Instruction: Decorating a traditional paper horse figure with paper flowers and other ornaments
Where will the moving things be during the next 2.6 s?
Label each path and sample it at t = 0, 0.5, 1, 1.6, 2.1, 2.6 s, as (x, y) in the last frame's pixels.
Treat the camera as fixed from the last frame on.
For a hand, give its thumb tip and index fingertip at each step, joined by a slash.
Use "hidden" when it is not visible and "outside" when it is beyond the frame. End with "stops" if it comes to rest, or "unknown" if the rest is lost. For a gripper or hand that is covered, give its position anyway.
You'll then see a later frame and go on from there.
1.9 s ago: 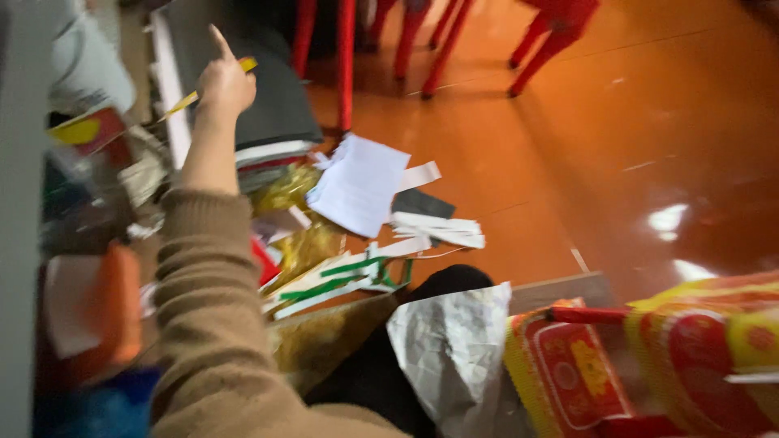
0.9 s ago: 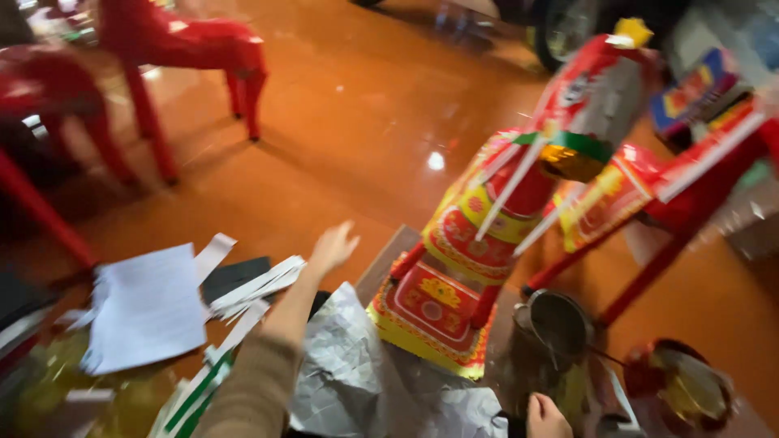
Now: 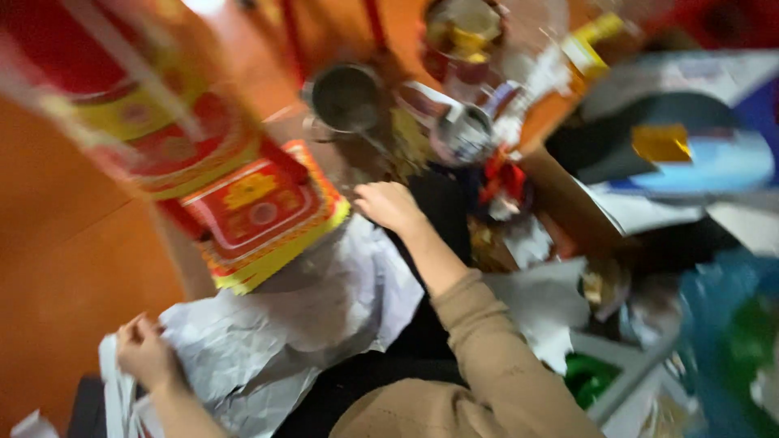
right hand: (357, 203)/(364, 200) (351, 224)/(363, 217) (346, 229)/(362, 228) (351, 224)/(358, 223) (347, 223)/(348, 213) (339, 231)/(344, 227)

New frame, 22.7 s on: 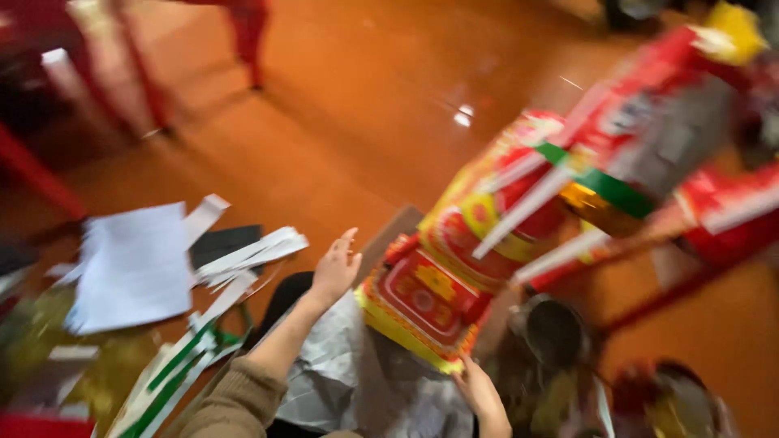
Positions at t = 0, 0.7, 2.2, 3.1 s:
thin glue brush: hidden (551, 367) (535, 347) (534, 352)
left hand: (359, 256)/(356, 231) (388, 268)/(392, 250) (311, 53)/(297, 5) (282, 47)/(289, 61)
right hand: (453, 374)/(454, 355) (476, 348)/(474, 339) (517, 353)/(521, 348) (509, 359)/(513, 356)

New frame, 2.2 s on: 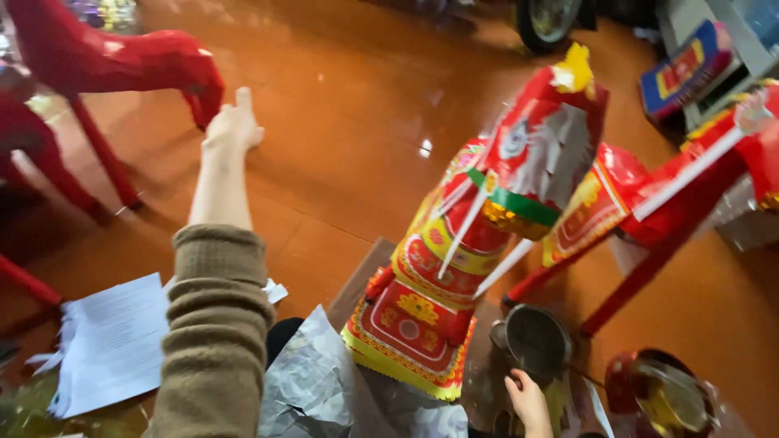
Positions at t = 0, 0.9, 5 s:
left hand: (261, 130)/(243, 92) (232, 131)/(241, 141) unknown

